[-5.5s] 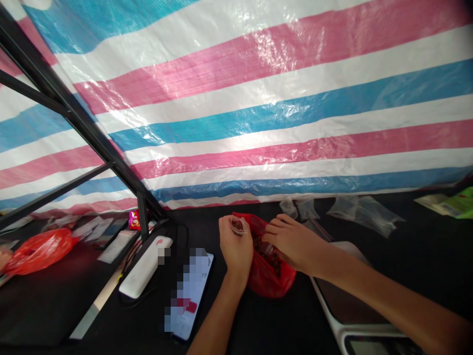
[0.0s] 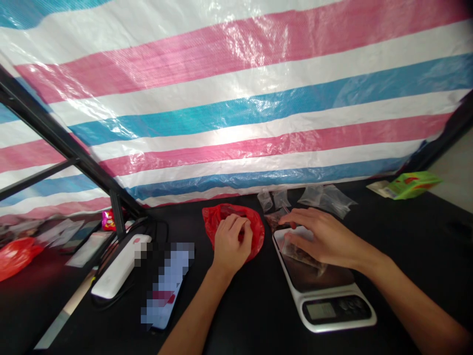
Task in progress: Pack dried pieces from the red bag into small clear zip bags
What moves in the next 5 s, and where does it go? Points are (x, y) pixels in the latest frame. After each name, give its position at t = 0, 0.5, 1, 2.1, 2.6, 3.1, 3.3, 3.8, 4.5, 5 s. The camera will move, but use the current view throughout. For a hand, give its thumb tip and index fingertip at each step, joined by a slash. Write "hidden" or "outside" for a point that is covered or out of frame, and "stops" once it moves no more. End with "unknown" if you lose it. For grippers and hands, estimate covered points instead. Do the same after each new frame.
small clear zip bag of dried pieces: (305, 256) (297, 247) (278, 229) (256, 224) (254, 222) (291, 206) (290, 205) (295, 202) (292, 206) (291, 208)
left hand: (246, 224)/(251, 227) (202, 210)/(207, 214) (208, 212)/(214, 217) (231, 228)/(236, 228) (232, 225)/(238, 227) (260, 238)/(266, 231) (252, 236)/(259, 232) (247, 232)/(255, 223) (247, 231)/(255, 224) (251, 226)/(255, 224)
right hand: (288, 237)/(279, 225) (294, 261)/(279, 224) (266, 236)/(262, 216) (257, 227)/(241, 215) (249, 227)/(239, 215) (288, 206)/(284, 188) (287, 205)/(282, 189) (293, 199)/(288, 186) (287, 203)/(281, 190) (285, 205)/(280, 192)

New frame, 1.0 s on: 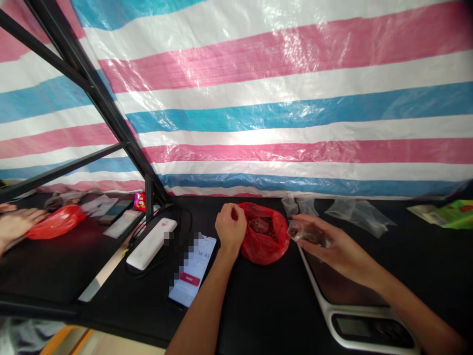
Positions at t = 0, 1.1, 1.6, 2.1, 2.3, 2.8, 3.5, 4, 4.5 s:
small clear zip bag of dried pieces: (308, 234) (282, 226) (280, 224) (322, 213) (322, 212) (329, 210) (324, 214) (323, 216) (308, 221)
left hand: (234, 207)/(239, 212) (256, 225)/(261, 226) (257, 223)/(264, 226) (286, 241)/(292, 234) (275, 237)/(283, 235) (271, 233)/(280, 225) (270, 232)/(277, 226) (277, 227)/(280, 226) (242, 215)/(250, 215)
right hand: (296, 239)/(291, 218) (283, 229)/(267, 215) (275, 228)/(265, 214) (322, 212)/(316, 194) (322, 212)/(314, 195) (329, 207)/(321, 193) (323, 210)/(313, 196) (319, 211)/(311, 198) (306, 220)/(299, 202)

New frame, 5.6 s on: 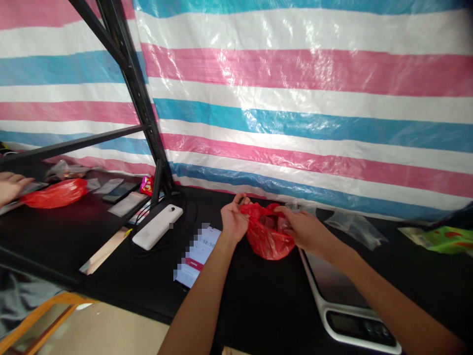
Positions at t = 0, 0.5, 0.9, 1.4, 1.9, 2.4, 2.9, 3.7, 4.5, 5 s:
small clear zip bag of dried pieces: (285, 223) (289, 225) (336, 264) (336, 262) (336, 262) (333, 260) (335, 259) (277, 224) (338, 255) (339, 259)
red plastic bag: (268, 234) (268, 234) (272, 233) (279, 223) (286, 215) (285, 220) (276, 225) (275, 231) (280, 228) (286, 225)
left hand: (241, 210)/(244, 197) (243, 210)/(248, 197) (247, 210)/(251, 200) (284, 251)/(284, 236) (276, 233)/(286, 231) (268, 215)/(268, 222) (248, 215)/(243, 205) (253, 216)/(259, 209) (258, 216)/(262, 210) (302, 266)/(299, 261)
right hand: (290, 226)/(274, 211) (289, 228)/(280, 212) (334, 255)/(327, 227) (369, 236)/(362, 235) (371, 239)/(363, 238) (339, 259)/(333, 236) (327, 263)/(324, 238) (280, 226)/(270, 214) (336, 257)/(329, 234) (372, 229)/(363, 228)

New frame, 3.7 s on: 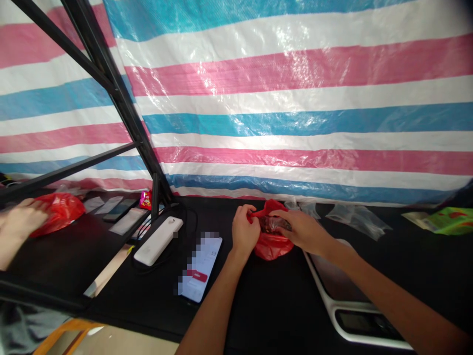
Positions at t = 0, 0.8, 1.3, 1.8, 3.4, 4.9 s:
small clear zip bag of dried pieces: (277, 225) (341, 251) (342, 255) (342, 255) (248, 216) (263, 219)
small clear scoop cup: (268, 224) (268, 224) hidden hidden hidden (275, 209)
red plastic bag: (271, 234) (276, 230) (282, 225) stops
left hand: (252, 219)/(257, 212) (257, 220)/(260, 213) (306, 266)/(302, 261) (271, 223)/(276, 224) (247, 213)/(248, 206) (272, 219)/(266, 208)
right hand: (280, 227)/(268, 216) (338, 253)/(329, 230) (371, 220)/(363, 219) (354, 230)/(347, 226) (286, 223)/(271, 223) (279, 211)/(268, 206)

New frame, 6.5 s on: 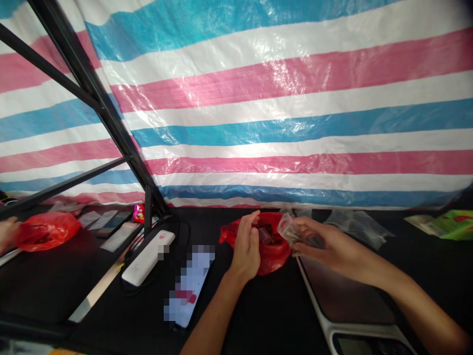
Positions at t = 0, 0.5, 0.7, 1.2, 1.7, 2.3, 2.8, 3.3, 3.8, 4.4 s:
small clear zip bag of dried pieces: hidden (321, 269) (324, 269) (322, 270) (322, 270) (319, 268) (317, 262) (300, 254) (298, 264) (301, 264)
left hand: (253, 227)/(259, 213) (255, 227)/(260, 219) (258, 230)/(262, 222) (280, 267)/(288, 264) (260, 238)/(270, 238) (266, 242)/(275, 248) (274, 249)/(282, 255) (296, 258)/(299, 247) (289, 254)/(296, 255) (290, 256)/(297, 259)

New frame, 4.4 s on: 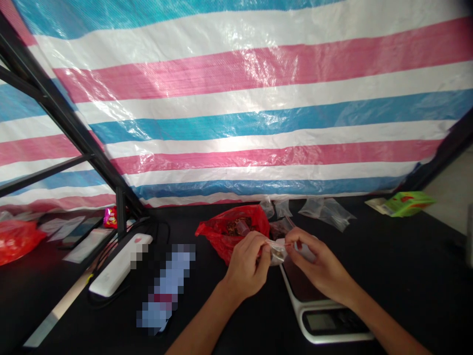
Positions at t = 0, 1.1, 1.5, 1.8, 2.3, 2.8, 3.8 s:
small clear zip bag of dried pieces: (276, 252) (277, 257) (275, 255) (275, 256) (276, 257) (274, 260) (274, 262)
left hand: (267, 247)/(273, 249) (270, 248)/(274, 254) (268, 246)/(271, 252) (268, 246)/(272, 250) (272, 250)/(277, 251) (276, 253)/(279, 255) (272, 253)/(275, 263)
right hand: (286, 244)/(286, 251) (283, 249)/(285, 258) (282, 247)/(284, 257) (282, 247)/(284, 255) (282, 249)/(283, 253) (281, 251)/(282, 256) (282, 254)/(282, 259)

